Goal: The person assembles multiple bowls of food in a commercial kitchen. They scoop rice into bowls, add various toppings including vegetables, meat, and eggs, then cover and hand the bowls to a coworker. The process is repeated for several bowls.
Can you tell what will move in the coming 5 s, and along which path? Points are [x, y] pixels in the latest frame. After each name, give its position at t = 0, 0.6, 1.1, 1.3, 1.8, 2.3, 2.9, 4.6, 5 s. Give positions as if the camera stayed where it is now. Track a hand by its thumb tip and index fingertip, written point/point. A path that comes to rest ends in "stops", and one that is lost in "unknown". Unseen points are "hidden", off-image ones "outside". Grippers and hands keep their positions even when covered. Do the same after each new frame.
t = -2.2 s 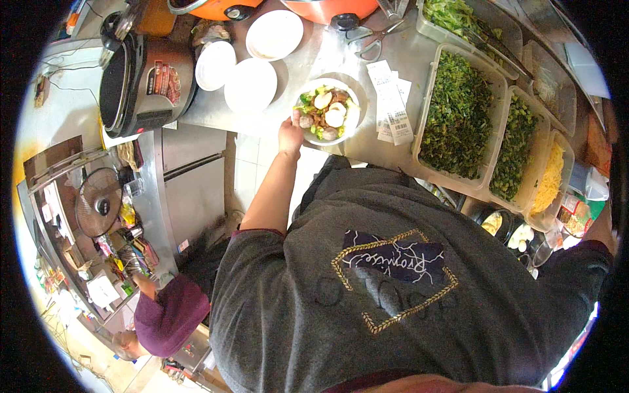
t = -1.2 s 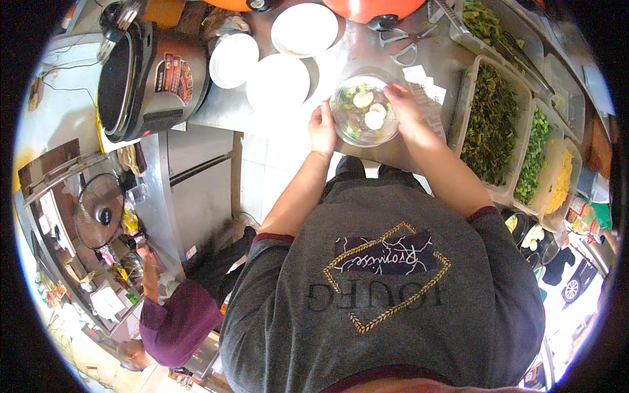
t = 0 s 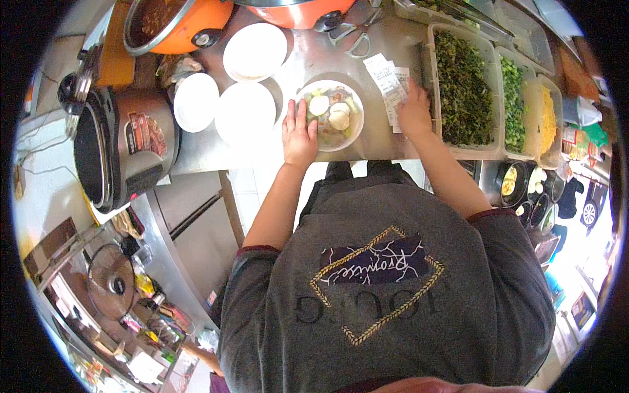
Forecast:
white bowl with eggs, meat and greens: [329, 115] [329, 115] [325, 114] [318, 119] [254, 218] [173, 293] [171, 288] stops
clear plastic lid: [329, 114] [329, 114] [325, 113] [319, 118] [254, 218] [173, 294] [170, 288] stops
paper order receipt: [399, 93] [407, 81] [281, 172] [284, 168] [217, 267] [191, 311] [187, 302] stops
green and white food packet: hidden hidden hidden hidden hidden hidden hidden [338, 217] [319, 232]
left hand: [314, 124]/[302, 101] [331, 124]/[316, 99] [263, 165]/[272, 158] [265, 170]/[275, 161] [242, 235]/[242, 216] [176, 298]/[177, 291] [199, 271]/[202, 268] [333, 213]/[332, 207] [305, 217]/[304, 214]
right hand: [399, 101]/[412, 78] [404, 96]/[416, 80] [337, 116]/[353, 97] [330, 122]/[334, 100] [281, 191]/[274, 166] [297, 187]/[299, 182] [341, 192]/[343, 198] [345, 215]/[345, 204] [321, 222]/[326, 215]

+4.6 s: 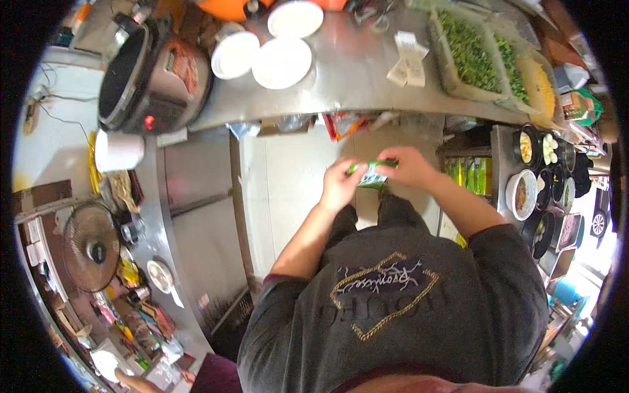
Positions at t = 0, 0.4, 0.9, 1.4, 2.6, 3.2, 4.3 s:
green and white food packet: [371, 175] [353, 174] [348, 105] [314, 67] [314, 64] [331, 62] [365, 45]
grey-handled scissors: [374, 16] [374, 16] [374, 16] [373, 40] [374, 48] [376, 47] [392, 26]
left hand: [367, 167]/[365, 163] [338, 154]/[336, 150] [332, 94]/[331, 96] [296, 64]/[299, 64] [305, 56]/[298, 54] [323, 50]/[312, 44] [358, 40]/[355, 39]
right hand: [380, 170]/[379, 162] [358, 156]/[362, 152] [349, 77]/[357, 85] [372, 44]/[381, 34] [382, 69]/[379, 48] [384, 60]/[390, 50] [392, 28]/[404, 33]

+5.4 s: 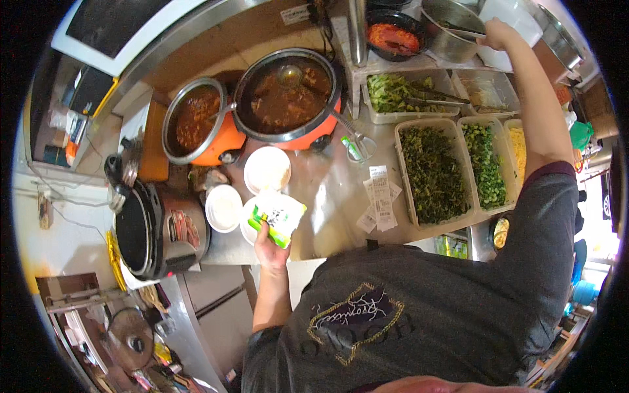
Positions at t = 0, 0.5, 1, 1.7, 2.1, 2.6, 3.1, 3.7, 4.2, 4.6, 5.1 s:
green and white food packet: [277, 218] [256, 231] [240, 248] [249, 238] [246, 244] [210, 201] [188, 176] [188, 176] hidden hidden hidden
white bowl of rice: [255, 222] [255, 222] [255, 222] [255, 222] [255, 222] [255, 222] [255, 222] [268, 229] [354, 199] [407, 186] [414, 189]
steel tongs: [462, 32] [383, 107] [274, 217] [282, 217] [276, 224] [282, 205] [280, 207] [289, 219] [419, 154] [452, 32] [460, 29]
left hand: [264, 220]/[267, 204] [245, 231]/[253, 223] [229, 246]/[237, 234] [237, 236]/[246, 230] [234, 241]/[246, 233] [204, 210]/[208, 199] [210, 212]/[205, 209] [258, 242]/[258, 235] [322, 213]/[315, 200] [362, 194]/[356, 182] [371, 196]/[369, 188]
right hand: [478, 42]/[489, 34] [503, 60]/[508, 56] [301, 207]/[301, 202] [297, 215]/[299, 210] [287, 222]/[289, 220] [301, 208]/[302, 200] [299, 213]/[296, 199] [312, 225]/[306, 209] [435, 175]/[429, 145] [474, 41]/[477, 27] [436, 107]/[429, 89]

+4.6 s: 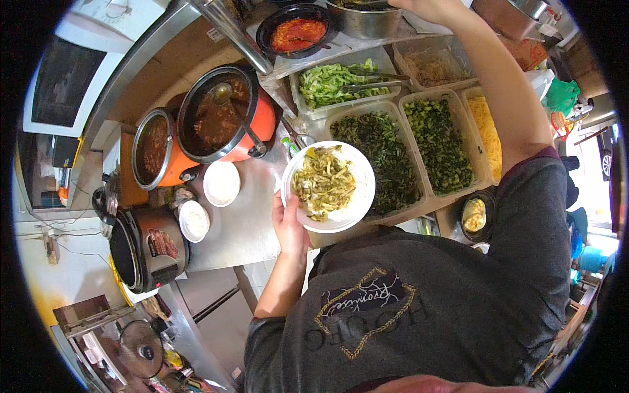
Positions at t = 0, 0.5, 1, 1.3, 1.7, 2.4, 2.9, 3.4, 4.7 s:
white bowl of rice: [328, 187] [340, 188] [393, 167] [428, 147] [465, 122] [451, 123] [360, 188] [220, 252] hidden
steel tongs: [371, 4] outside outside outside stops
slotted metal tongs: [375, 81] [369, 79] [504, 152] [505, 143] [521, 127] [494, 125] [501, 143] stops
long metal ladle: [244, 123] [244, 123] [244, 123] [244, 123] [244, 123] [244, 123] [244, 123] hidden [230, 143]
left hand: [294, 197]/[289, 185] [302, 198]/[308, 188] [357, 172]/[359, 159] [395, 133]/[402, 131] [446, 98]/[451, 107] [422, 104]/[432, 111] [314, 192]/[333, 181] [205, 270]/[218, 250] unknown
right hand: [394, 7]/outside [383, 87]/[374, 69] [511, 163]/[521, 157] [512, 158]/[516, 151] [536, 148]/[537, 133] [508, 150]/[509, 128] [448, 126]/[448, 102] [259, 123]/[256, 121] [280, 138]/[272, 130]

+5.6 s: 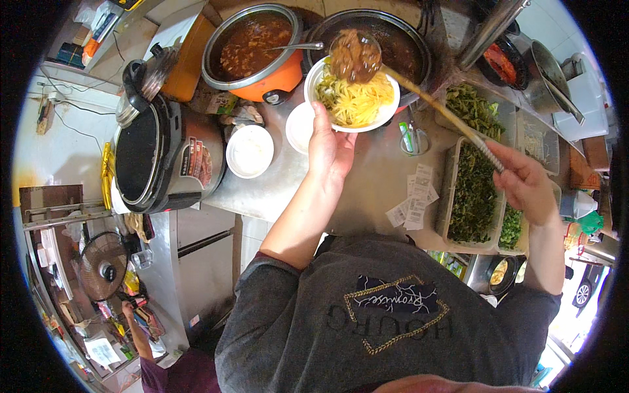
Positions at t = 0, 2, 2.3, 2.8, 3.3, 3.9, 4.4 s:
paper order receipt: [419, 196] [419, 196] [419, 196] [419, 196] [419, 196] [380, 189] [273, 219]
white bowl of rice: [352, 94] [337, 197] [341, 195] [341, 195] [343, 194] [343, 194] [333, 190]
left hand: [313, 103]/[331, 95] [305, 196]/[315, 195] [300, 189]/[309, 188] [332, 198]/[318, 177] [331, 199]/[315, 174] [328, 206]/[335, 196] [276, 215]/[280, 207]
right hand: [501, 174]/[489, 144] [567, 150]/[574, 140] [394, 182]/[396, 169] [353, 176]/[354, 164] [375, 197]/[391, 181] [377, 203]/[390, 184] [341, 190]/[358, 172]

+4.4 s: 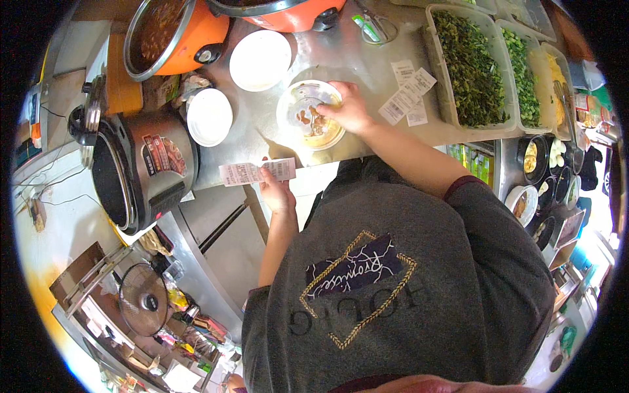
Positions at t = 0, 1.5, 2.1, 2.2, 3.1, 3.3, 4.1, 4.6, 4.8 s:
paper order receipt: [258, 172] [218, 308] hidden hidden hidden hidden hidden hidden hidden
white bowl of rice: [311, 115] [199, 295] hidden hidden hidden hidden hidden hidden hidden
white bowl of rice: [260, 61] [260, 61] [260, 61] [263, 58] [325, 110] [353, 86] [380, 84] [429, 73] [423, 78]
clear plastic lid: [311, 114] [199, 295] hidden hidden hidden hidden hidden hidden hidden
small steel tongs: hidden hidden hidden hidden hidden [514, 21] [515, 18] [479, 24] [469, 41]
left hand: [262, 167]/[265, 157] [190, 265]/[190, 266] [244, 92]/[250, 91] [241, 87]/[249, 85] [290, 157]/[286, 152] [312, 134]/[306, 128] [334, 132]/[324, 125] [357, 93]/[364, 83] [348, 90]/[360, 78]
right hand: [318, 111]/[330, 86] [359, 166]/[361, 153] [566, 116]/[574, 114] [562, 103]/[568, 98] [528, 25]/[524, 18] [537, 28]/[527, 18] [541, 30]/[534, 22] [516, 62]/[506, 43] [502, 74]/[489, 58]

